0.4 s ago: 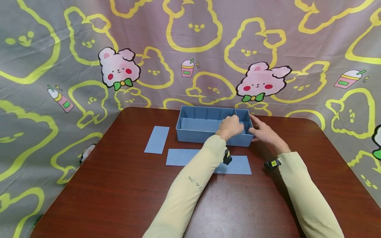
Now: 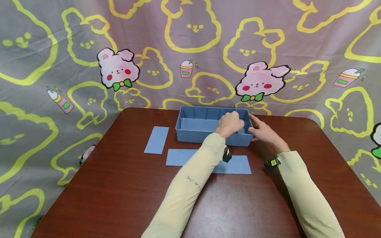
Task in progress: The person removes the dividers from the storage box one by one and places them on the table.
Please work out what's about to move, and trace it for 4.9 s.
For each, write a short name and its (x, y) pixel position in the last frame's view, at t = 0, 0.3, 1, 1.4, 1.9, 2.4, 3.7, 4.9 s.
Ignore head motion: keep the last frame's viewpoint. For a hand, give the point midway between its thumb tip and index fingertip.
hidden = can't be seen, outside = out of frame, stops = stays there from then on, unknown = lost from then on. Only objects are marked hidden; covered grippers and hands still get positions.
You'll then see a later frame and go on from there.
blue plastic divider: (235, 112) (236, 110) (234, 105) (232, 124) (228, 112) (225, 110) (201, 108) (174, 111)
left hand: (240, 125) (240, 123) (239, 118) (236, 115) (228, 109) (224, 105) (198, 106) (170, 111)

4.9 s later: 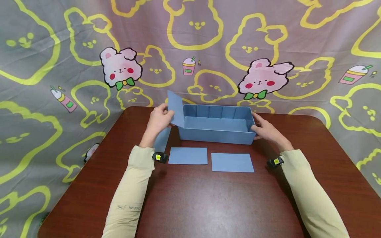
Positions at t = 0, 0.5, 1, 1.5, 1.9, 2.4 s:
blue plastic divider: (176, 109) (164, 110) (152, 114) (143, 122) (142, 128) (141, 132)
left hand: (173, 109) (158, 111) (146, 117) (136, 123) (135, 128) (133, 133)

